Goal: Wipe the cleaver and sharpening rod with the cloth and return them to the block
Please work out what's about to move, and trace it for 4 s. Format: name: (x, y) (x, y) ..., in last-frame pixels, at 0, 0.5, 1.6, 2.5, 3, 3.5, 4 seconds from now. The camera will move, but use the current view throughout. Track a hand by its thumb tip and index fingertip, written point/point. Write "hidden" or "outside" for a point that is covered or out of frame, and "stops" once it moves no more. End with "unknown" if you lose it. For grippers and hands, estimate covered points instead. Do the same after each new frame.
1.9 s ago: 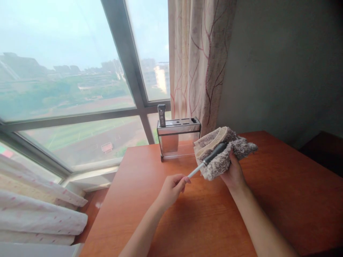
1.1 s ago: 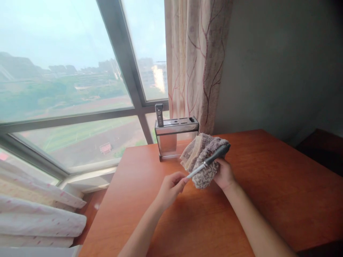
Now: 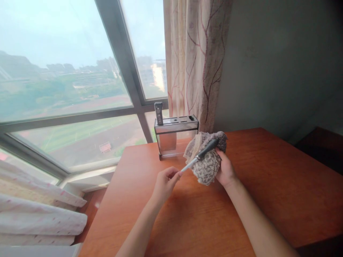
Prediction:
sharpening rod with black handle: (198, 158) (197, 159) (202, 162) (202, 163) (202, 157) (196, 166) (200, 163)
fluffy grey-brown cloth: (206, 157) (209, 153) hidden hidden (216, 150) (216, 150) (219, 150)
left hand: (182, 173)/(179, 180) (181, 171)/(183, 181) (183, 175)/(184, 181) (183, 174)/(185, 183) (186, 177)/(185, 180) (186, 178)/(186, 178) (187, 177)/(189, 183)

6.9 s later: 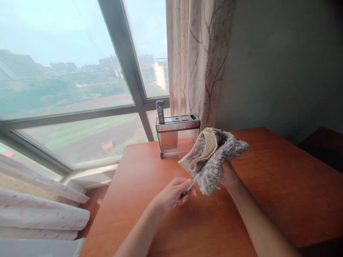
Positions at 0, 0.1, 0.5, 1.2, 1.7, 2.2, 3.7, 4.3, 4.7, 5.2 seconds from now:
sharpening rod with black handle: (197, 178) (193, 177) (193, 166) (211, 175) (214, 138) (206, 152) (205, 146) (190, 137) stops
fluffy grey-brown cloth: (213, 154) (211, 155) (212, 153) (206, 155) (202, 157) (212, 155) (206, 156) (200, 158) (207, 155) (199, 163)
left hand: (190, 179)/(194, 196) (191, 176)/(193, 191) (186, 176)/(185, 178) (198, 184)/(200, 203) (189, 174)/(190, 183) (186, 173)/(188, 179) (190, 174)/(190, 183) (184, 170)/(187, 175) (181, 171)/(189, 173) (182, 171)/(187, 176)

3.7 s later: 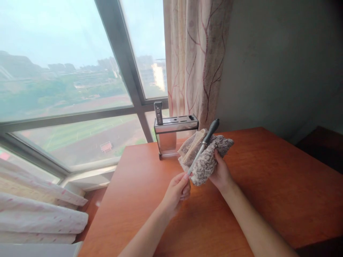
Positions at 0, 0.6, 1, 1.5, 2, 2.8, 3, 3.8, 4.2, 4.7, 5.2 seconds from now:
sharpening rod with black handle: (203, 147) (187, 138) (190, 139) (189, 137) (212, 138) (201, 140) (208, 142) (213, 143) (210, 139) (212, 141) (201, 141)
fluffy grey-brown cloth: (204, 157) (198, 159) (205, 156) (197, 164) (198, 166) (193, 171) (196, 170) (200, 167) (199, 169) (201, 167) (195, 174)
left hand: (188, 175)/(188, 184) (182, 171)/(185, 176) (179, 172)/(187, 174) (180, 172)/(185, 177) (195, 182)/(195, 191) (193, 191)/(193, 193) (188, 191)/(191, 190) unknown
right hand: (214, 150)/(206, 147) (209, 155)/(203, 150) (215, 150)/(209, 146) (203, 167)/(198, 158) (201, 159)/(200, 156) (192, 168)/(194, 162) (195, 167)/(198, 161) (201, 163)/(202, 159) (199, 165)/(200, 161) (205, 159)/(204, 156) (196, 166)/(196, 164)

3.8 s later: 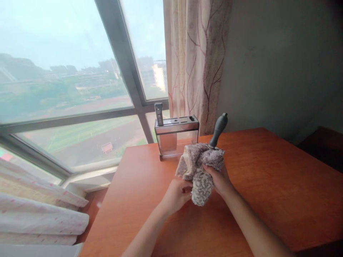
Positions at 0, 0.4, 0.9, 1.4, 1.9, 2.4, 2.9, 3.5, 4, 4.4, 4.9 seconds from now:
sharpening rod with black handle: (213, 143) (210, 140) (213, 142) (202, 142) (194, 145) (188, 149) (188, 133) (170, 91) (169, 76) (169, 75) (166, 77)
fluffy grey-brown cloth: (200, 168) (199, 170) (202, 168) (196, 175) (194, 184) (193, 187) (192, 177) (191, 179) (189, 181) stops
right hand: (202, 164)/(203, 160) (200, 166)/(201, 162) (205, 160)/(205, 157) (197, 167)/(196, 165) (195, 173)/(192, 166) (192, 175)/(187, 168) (191, 172)/(190, 167) (189, 171)/(189, 168) (186, 173)/(187, 170) stops

